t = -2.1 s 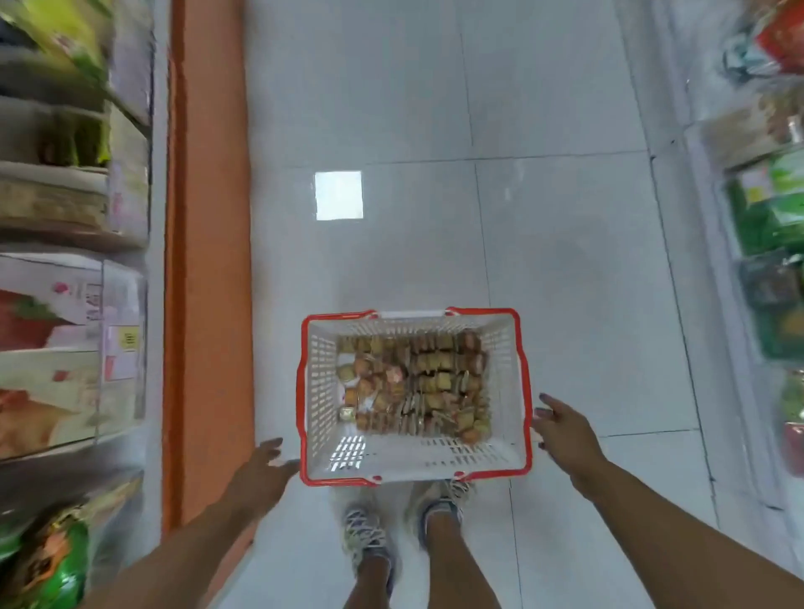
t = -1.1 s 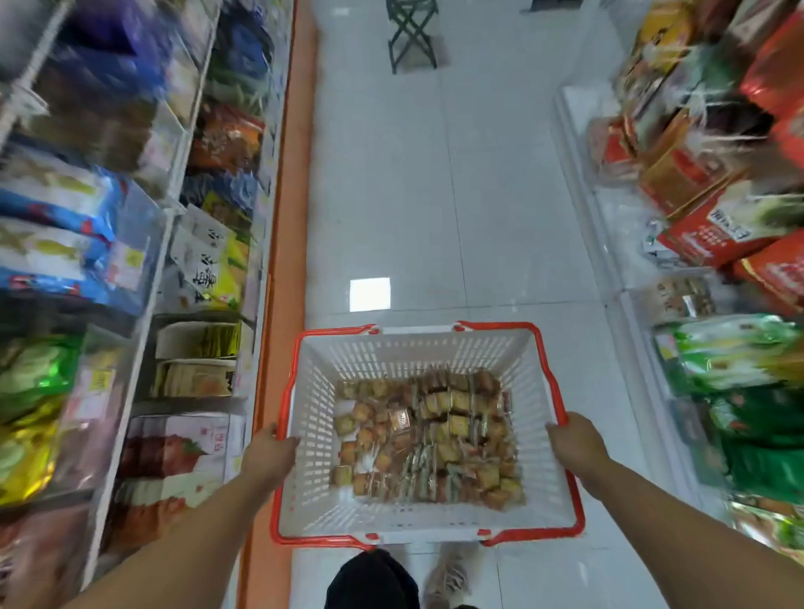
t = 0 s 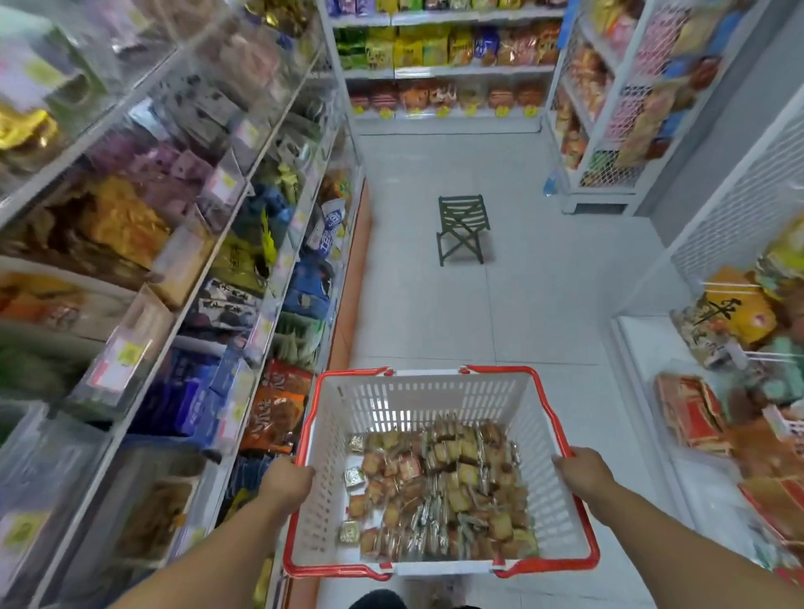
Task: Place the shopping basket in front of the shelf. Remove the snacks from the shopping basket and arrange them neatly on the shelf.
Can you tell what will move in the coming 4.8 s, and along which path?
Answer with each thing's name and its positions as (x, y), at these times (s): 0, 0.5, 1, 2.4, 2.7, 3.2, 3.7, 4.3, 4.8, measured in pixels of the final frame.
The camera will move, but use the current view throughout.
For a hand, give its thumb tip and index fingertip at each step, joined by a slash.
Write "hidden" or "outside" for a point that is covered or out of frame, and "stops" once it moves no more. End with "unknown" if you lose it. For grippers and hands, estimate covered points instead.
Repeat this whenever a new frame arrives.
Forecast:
white shopping basket with red handles: (438, 470) (434, 290) (434, 192) (394, 133) (393, 140) (398, 165) (398, 202) (394, 217) (393, 217)
left hand: (310, 472)/(306, 475) (343, 300)/(338, 308) (360, 205)/(356, 213) (377, 166)/(379, 176) (387, 166)/(390, 174) (399, 189)/(402, 195) (394, 225)/(397, 230) (390, 243)/(390, 251) (385, 210)/(380, 214)
right hand: (555, 462)/(551, 469) (515, 274)/(515, 281) (496, 174)/(495, 181) (407, 100)/(409, 104) (397, 113)/(399, 117) (399, 139)/(400, 143) (398, 179)/(401, 181) (397, 190)/(396, 192) (382, 190)/(381, 193)

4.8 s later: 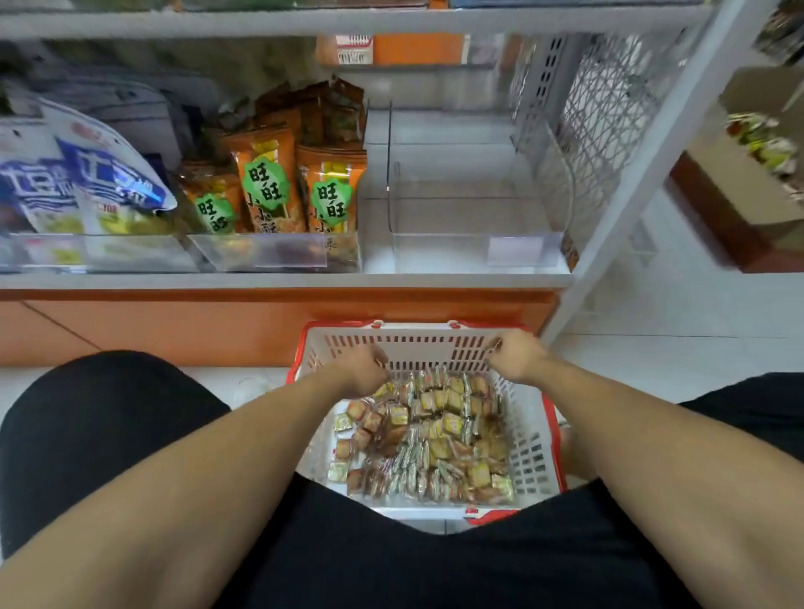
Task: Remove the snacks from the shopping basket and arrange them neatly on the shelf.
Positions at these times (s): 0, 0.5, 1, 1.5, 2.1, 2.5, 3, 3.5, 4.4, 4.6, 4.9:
small stack of wrapped biscuits: hidden hidden (424, 359) (415, 348) (415, 242) (406, 90) (417, 92) (410, 60) (417, 107) (406, 120) (404, 143)
small stack of wrapped biscuits: hidden hidden (404, 384) (395, 378) (397, 316) (406, 253) (416, 253) (422, 236) (423, 224) (431, 221) (431, 220)
left hand: (389, 373)/(386, 364) (409, 392)/(407, 379) (409, 386)/(399, 382) (409, 390)/(412, 384) (408, 300)/(416, 305) (411, 226)/(435, 219) (416, 192)/(444, 223) (423, 202)/(446, 210) (433, 188)/(381, 166) (440, 186)/(385, 160) (443, 196)/(394, 155)
right hand: (491, 355)/(485, 356) (419, 391)/(431, 361) (411, 394)/(420, 376) (416, 386)/(403, 364) (429, 299)/(419, 279) (436, 225)/(416, 179) (441, 209)/(420, 179) (452, 191)/(451, 168) (444, 186)/(441, 157) (423, 164)/(430, 160) (418, 178)/(424, 160)

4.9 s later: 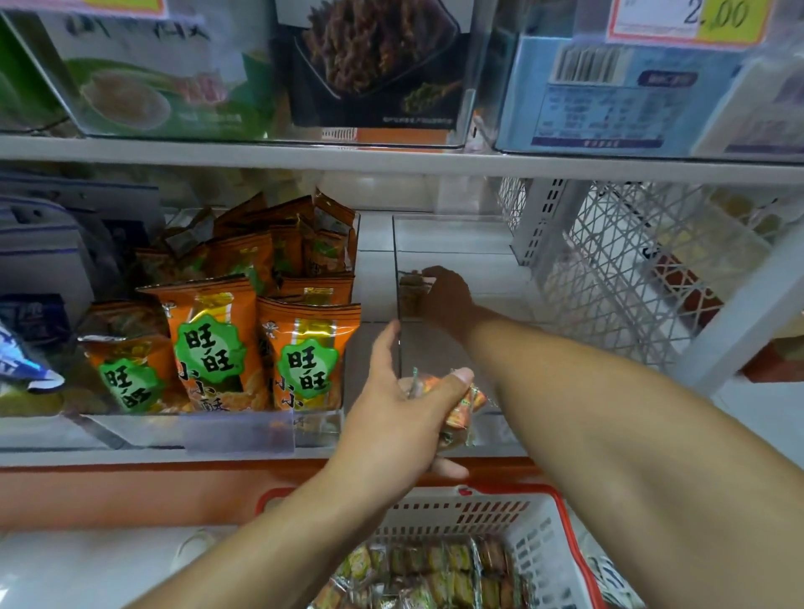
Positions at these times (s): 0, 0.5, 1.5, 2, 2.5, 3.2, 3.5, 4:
small stack of wrapped biscuits: (452, 406) (452, 403) (430, 376) (434, 377) (445, 367) (430, 380) (448, 363) (422, 313)
left hand: (470, 376)/(397, 306) (466, 365)/(396, 308) (421, 385)/(453, 363) (407, 366)/(415, 358) (425, 378)/(435, 366) (383, 368)/(409, 323) (405, 346)/(424, 304) (469, 393)/(415, 310)
right hand: (415, 301)/(422, 278) (427, 297)/(438, 274) (465, 371)/(440, 341) (480, 364)/(460, 339) (478, 355)/(449, 350) (448, 393)/(421, 377) (457, 367)/(424, 354) (434, 332)/(433, 308)

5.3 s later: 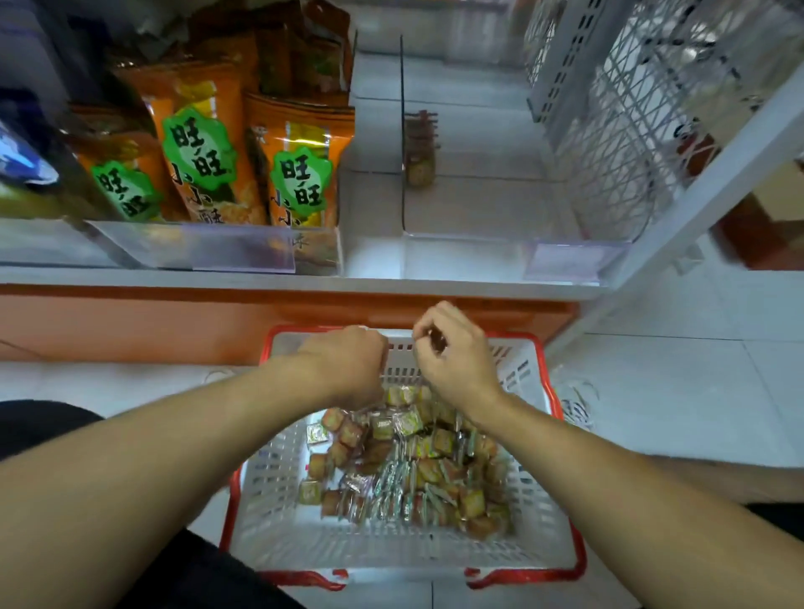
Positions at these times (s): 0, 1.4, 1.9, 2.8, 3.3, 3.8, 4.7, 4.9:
small stack of wrapped biscuits: hidden (443, 419) (454, 335) (473, 273) (476, 275) (467, 234) (482, 198) (477, 165)
small stack of wrapped biscuits: hidden (419, 416) (409, 345) (423, 232) (428, 303) (408, 240) (401, 213) (409, 210)
left hand: (381, 386)/(379, 369) (407, 413)/(420, 406) (408, 333)/(443, 342) (424, 215)/(443, 248) (455, 249)/(438, 307) (452, 253)/(444, 252) (410, 240)/(390, 184) (419, 229)/(393, 175)
right hand: (426, 333)/(416, 337) (462, 416)/(443, 412) (445, 336)/(448, 318) (478, 242)/(459, 226) (484, 289)/(449, 239) (469, 235)/(456, 224) (478, 179)/(451, 201) (471, 165)/(462, 155)

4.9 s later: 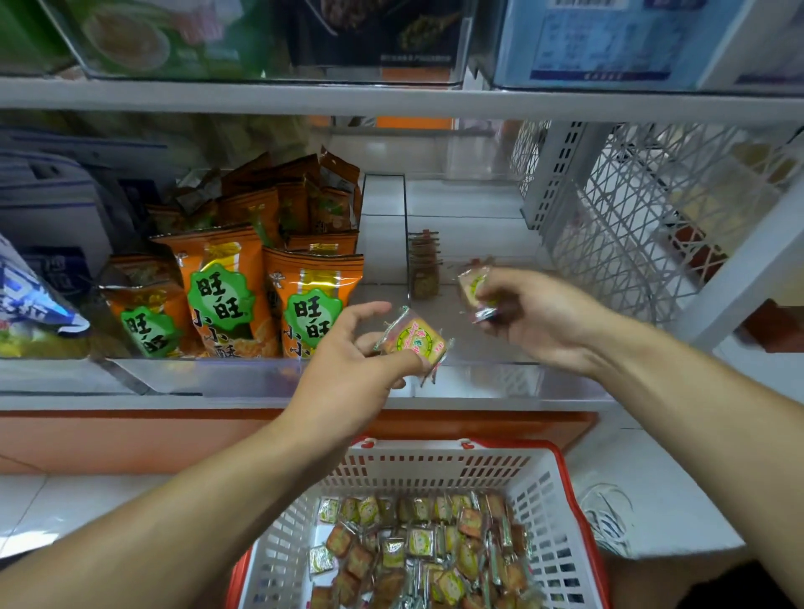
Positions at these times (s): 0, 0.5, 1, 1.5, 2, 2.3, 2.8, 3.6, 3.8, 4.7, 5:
small stack of wrapped biscuits: (479, 290) (428, 291) stops
small stack of wrapped biscuits: (416, 344) (420, 332) (423, 328) (410, 339) (426, 325) (453, 310) (431, 314) stops
left hand: (426, 366)/(400, 307) (435, 352)/(414, 308) (438, 349)/(402, 302) (424, 364)/(404, 318) (424, 362)/(405, 301) (428, 349)/(398, 288) (449, 375)/(405, 291) (445, 418)/(409, 349) (427, 502)/(423, 473) outside/(462, 587) (447, 606)/(456, 605)
right hand: (473, 294)/(465, 285) (433, 298)/(438, 275) (412, 260)/(425, 266) (476, 284)/(471, 267) (445, 337)/(421, 320) (462, 324)/(460, 296) (442, 316)/(450, 279) (443, 270)/(439, 258) (446, 382)/(445, 383) (496, 587)/(481, 575) (510, 573)/(487, 573)

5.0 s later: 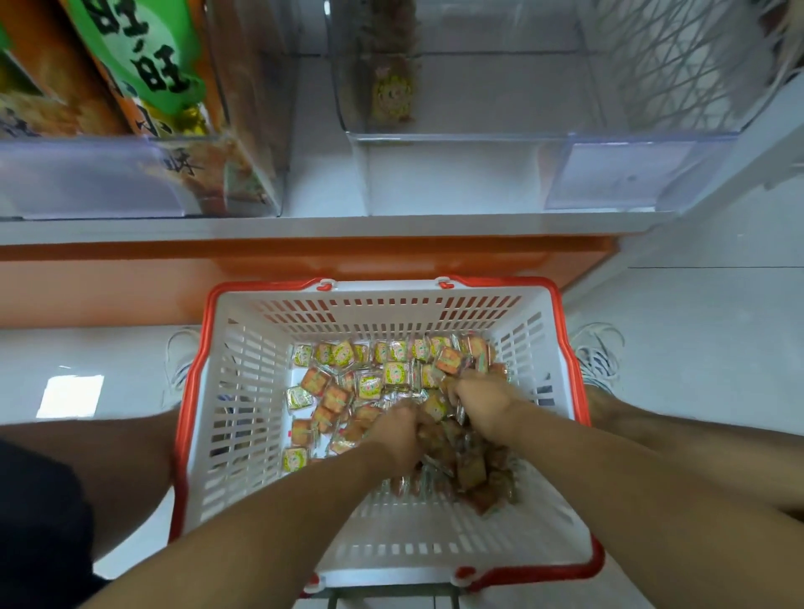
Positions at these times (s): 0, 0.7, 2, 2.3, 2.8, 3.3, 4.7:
handful of wrapped biscuits: (433, 404) (418, 266) (387, 97) (399, 78) (363, 36) (363, 52) outside
left hand: (423, 434)/(432, 432) (404, 250)/(413, 241) (334, 42)/(368, 76) (336, 58)/(363, 82) (312, 35)/(341, 52) (331, 56)/(381, 62) outside
right hand: (488, 406)/(464, 407) (413, 281)/(427, 251) (441, 125)/(409, 86) (470, 52)/(429, 24) outside/(405, 20) outside/(361, 1) outside

